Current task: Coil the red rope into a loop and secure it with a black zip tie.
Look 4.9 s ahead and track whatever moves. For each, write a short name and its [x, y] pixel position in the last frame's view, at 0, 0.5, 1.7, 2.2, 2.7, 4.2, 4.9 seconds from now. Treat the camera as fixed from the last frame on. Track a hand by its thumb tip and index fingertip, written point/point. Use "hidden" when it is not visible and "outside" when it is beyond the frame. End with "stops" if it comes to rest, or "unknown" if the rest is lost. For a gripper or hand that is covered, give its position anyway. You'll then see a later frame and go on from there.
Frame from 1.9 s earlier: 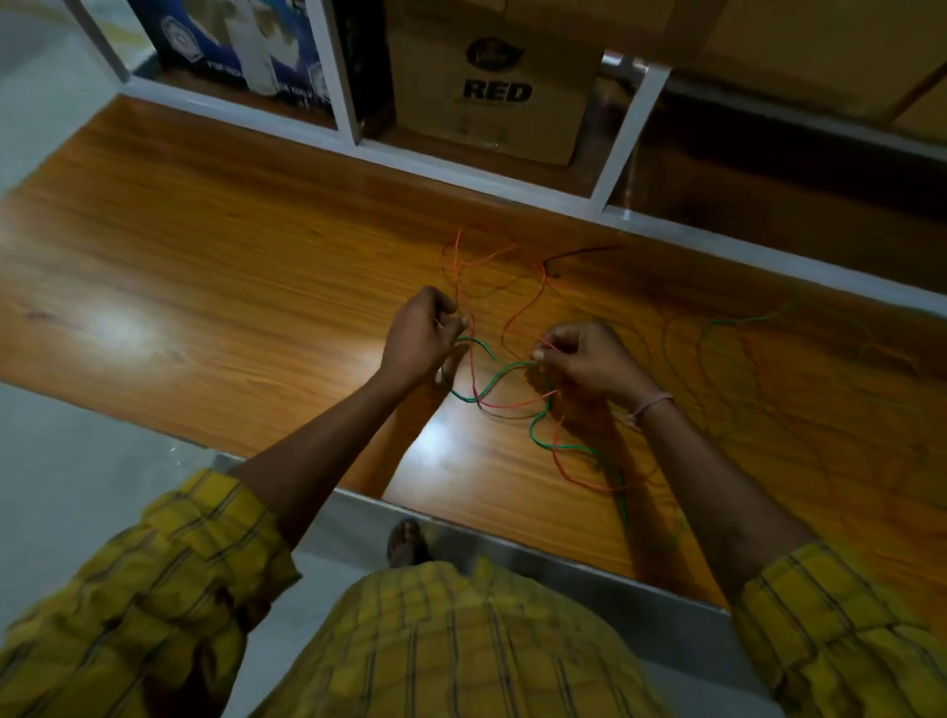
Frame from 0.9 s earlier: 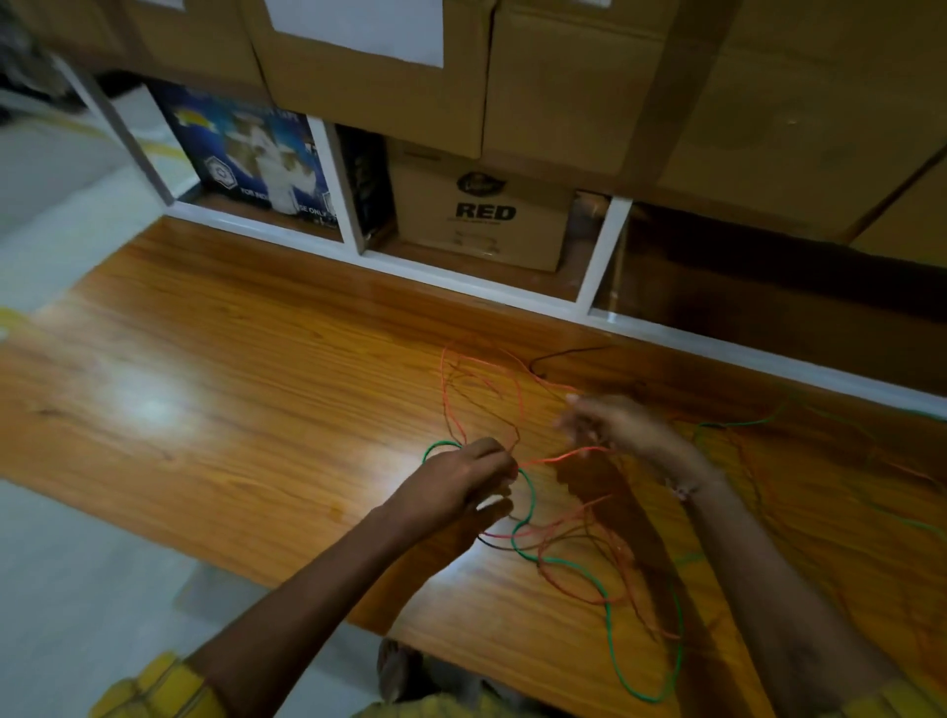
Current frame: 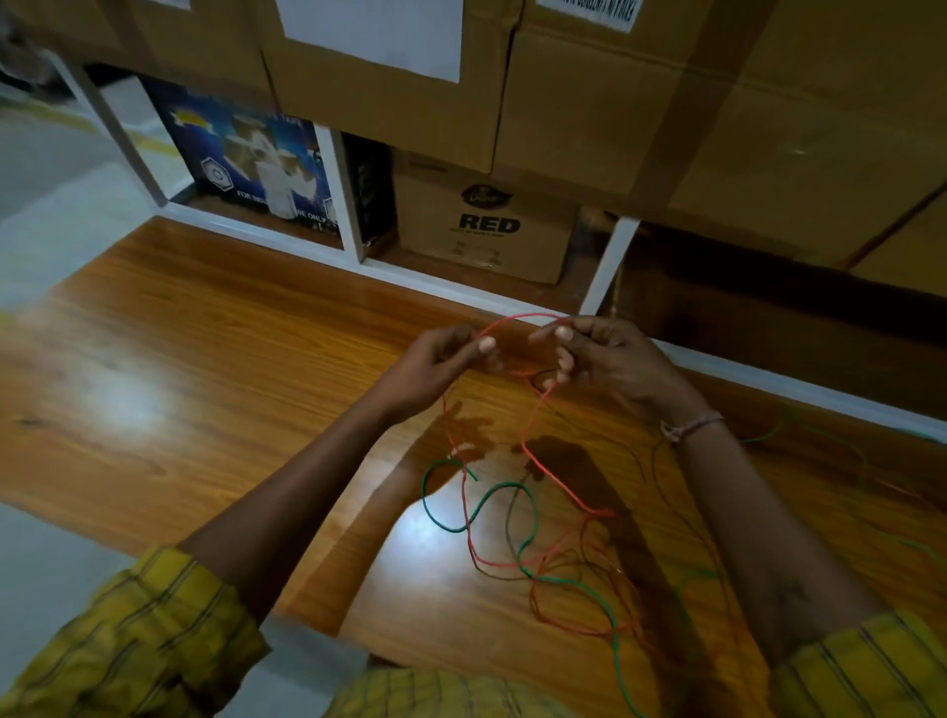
red rope: [525, 429] [497, 440] [491, 402] [457, 421] [486, 404] [468, 396] [471, 351]
left hand: [487, 346]/[492, 354] [461, 298]/[487, 292] [472, 322]/[511, 304] [473, 317]/[485, 294] [496, 379]/[521, 371] [481, 370]/[503, 367] [455, 308]/[472, 289]
right hand: [558, 333]/[534, 341] [485, 428]/[472, 419] [514, 382]/[498, 395] [506, 469]/[483, 461] [544, 317]/[537, 336] [533, 345]/[531, 353] [480, 440]/[454, 430]

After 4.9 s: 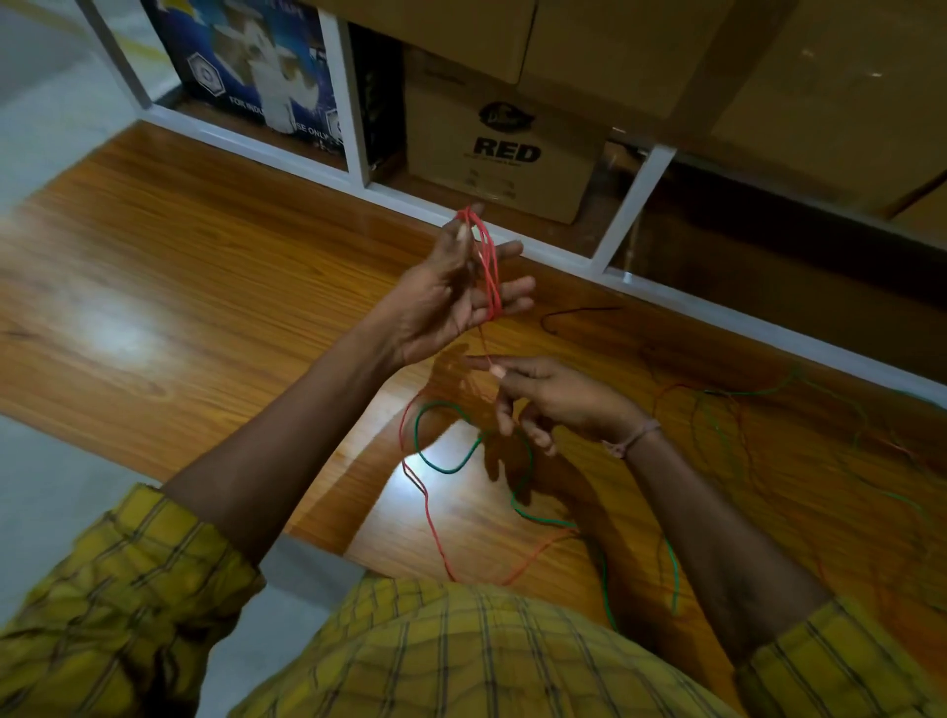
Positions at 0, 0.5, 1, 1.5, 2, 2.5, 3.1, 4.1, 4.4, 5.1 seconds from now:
red rope: [487, 281] [490, 332] [475, 296] [484, 322] [478, 344] [456, 298] [473, 315] [466, 284] [470, 291] [485, 341]
left hand: [473, 231]/[492, 214] [502, 312]/[514, 295] [469, 269]/[519, 256] [489, 296]/[491, 274] [484, 321]/[522, 319] [448, 264]/[497, 258] [480, 292]/[475, 272] [458, 255]/[504, 240] [454, 260]/[473, 255] [488, 316]/[528, 321]
right hand: [491, 375]/[464, 363] [587, 269]/[573, 289] [524, 327]/[506, 339] [515, 411]/[505, 413] [554, 280]/[551, 293] [508, 372]/[499, 400] [503, 400]/[517, 409] [506, 369]/[496, 394] [496, 419]/[474, 417] [567, 283]/[558, 301]

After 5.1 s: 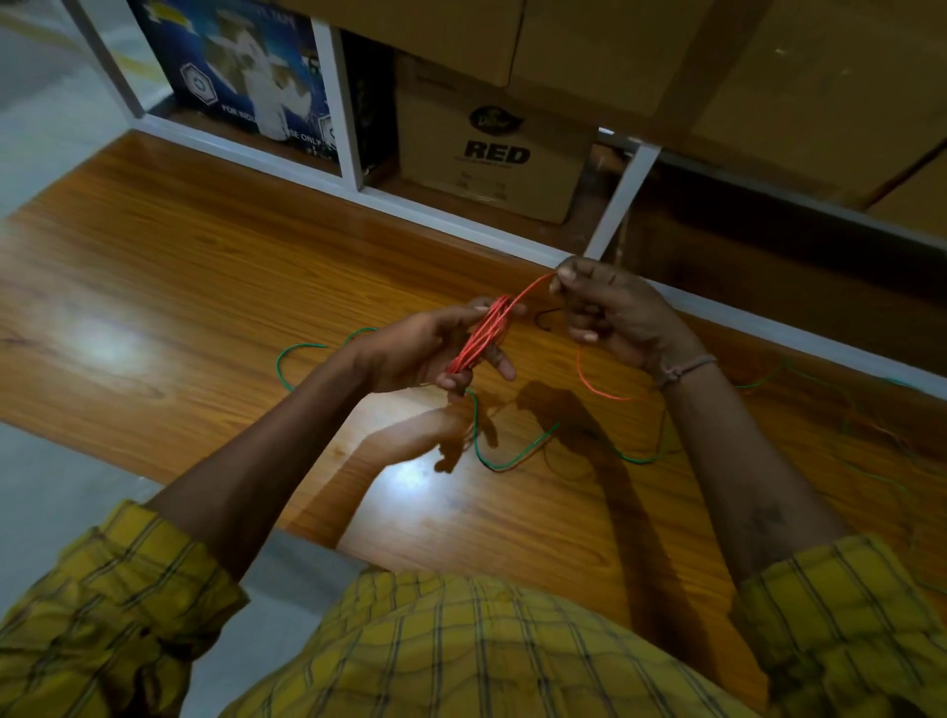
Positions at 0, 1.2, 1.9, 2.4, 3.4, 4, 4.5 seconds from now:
red rope: [482, 335] [497, 330] [494, 315] [485, 282] [499, 318] [489, 303] [501, 351]
left hand: [485, 309]/[523, 315] [503, 304]/[506, 298] [489, 282]/[544, 278] [468, 247]/[489, 241] [494, 288]/[544, 285] [481, 267]/[493, 265] [513, 321]/[538, 326]
right hand: [561, 276]/[553, 294] [556, 365]/[556, 375] [543, 340]/[532, 356] [517, 431]/[494, 418] [544, 325]/[535, 347] [530, 437]/[497, 419] [602, 298]/[588, 310]

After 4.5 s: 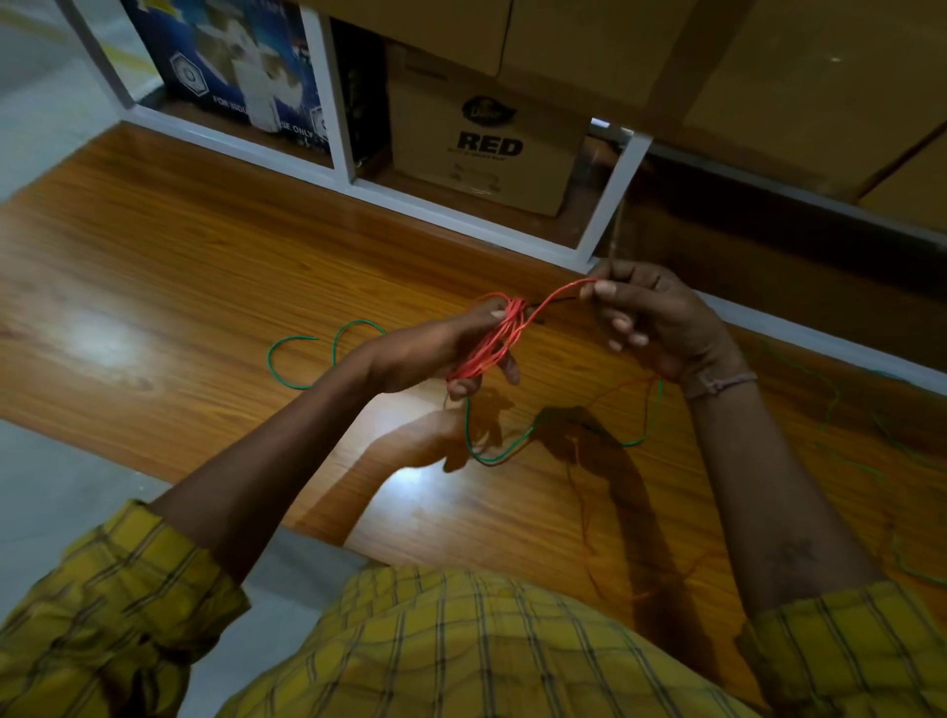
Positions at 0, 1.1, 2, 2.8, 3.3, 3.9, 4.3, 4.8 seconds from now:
red rope: [491, 342] [474, 298] [493, 331] [468, 301] [485, 354] [473, 290] [484, 307] [504, 354]
left hand: [503, 311]/[529, 317] [462, 263]/[483, 257] [490, 307]/[539, 307] [469, 274]/[481, 268] [488, 322]/[532, 330] [464, 253]/[506, 244] [485, 280]/[494, 276] [508, 321]/[549, 323]
right hand: [591, 288]/[578, 300] [505, 425]/[470, 396] [547, 304]/[541, 323] [514, 374]/[500, 388] [547, 293]/[552, 298] [513, 387]/[496, 406] [522, 400]/[511, 401] [569, 285]/[569, 288]

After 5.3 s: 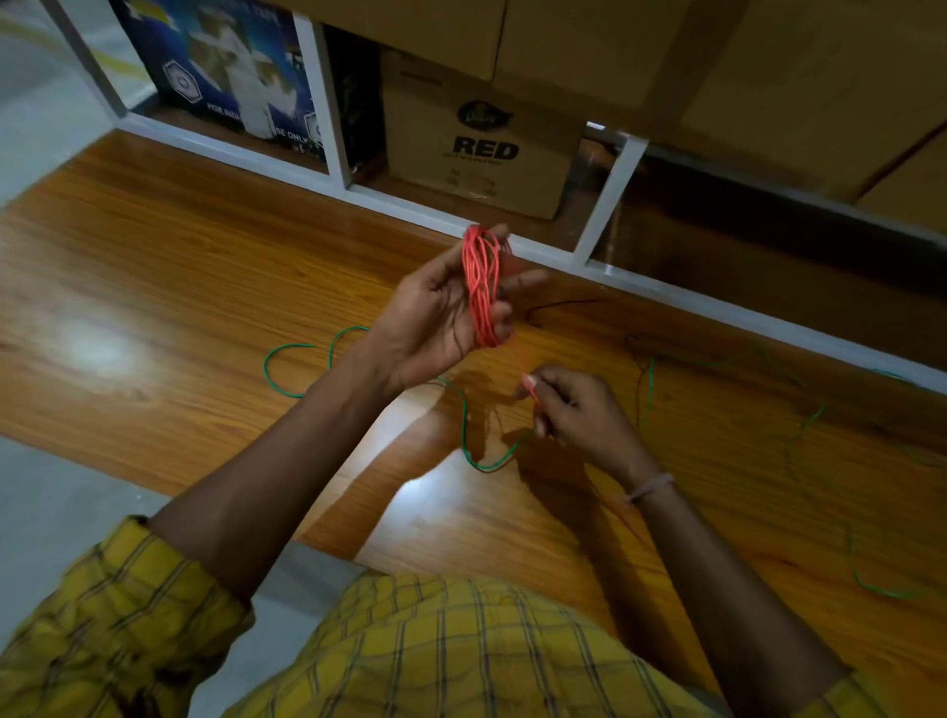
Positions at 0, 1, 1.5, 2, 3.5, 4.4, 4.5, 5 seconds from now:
red rope: [482, 286] [494, 375] [489, 321] [469, 321] [463, 294] [480, 349] [479, 328] [450, 291]
left hand: [474, 246]/[518, 232] [501, 344]/[539, 347] [482, 285]/[532, 285] [462, 286]/[489, 292] [442, 261]/[484, 268] [480, 315]/[528, 321] [471, 294]/[525, 295] [432, 262]/[458, 256]
right hand: [530, 378]/[523, 402] [581, 272]/[577, 278] [538, 358]/[525, 371] [504, 432]/[482, 425] [495, 395]/[510, 411] [538, 309]/[527, 321] [534, 326]/[522, 345] [476, 426]/[459, 406]

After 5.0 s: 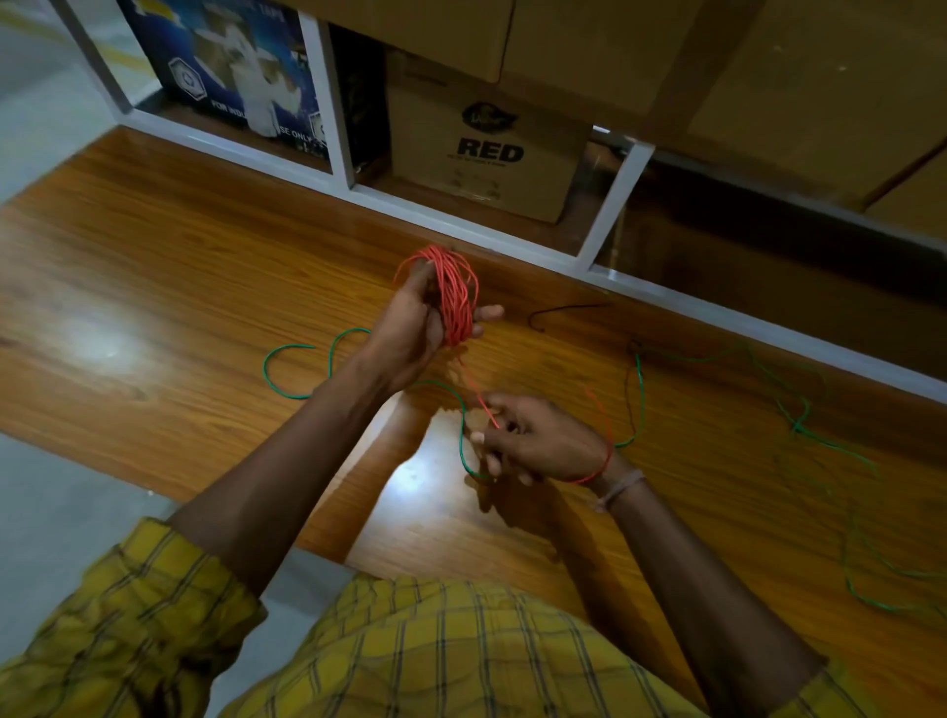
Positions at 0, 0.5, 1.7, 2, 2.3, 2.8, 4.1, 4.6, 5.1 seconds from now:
red rope: [453, 295] [471, 330] [469, 326] [477, 331] [479, 336] [488, 340] [478, 376] [479, 377] [467, 383]
black zip tie: [561, 308] [561, 308] [561, 308] [561, 308] [561, 308] [561, 308] [561, 308] [555, 312] [531, 321]
left hand: [435, 265]/[462, 259] [477, 310]/[483, 298] [423, 253]/[477, 296] [453, 275]/[481, 300] [455, 279]/[483, 308] [456, 270]/[480, 313] [473, 329]/[461, 345] [476, 325]/[464, 341] [461, 333]/[451, 347]
right hand: [477, 432]/[460, 411] [540, 377]/[506, 377] [518, 338]/[518, 324] [515, 324]/[520, 332] [518, 344]/[528, 343] [528, 343]/[536, 341] [565, 325]/[558, 318] [562, 314]/[557, 321] [531, 333]/[520, 324]

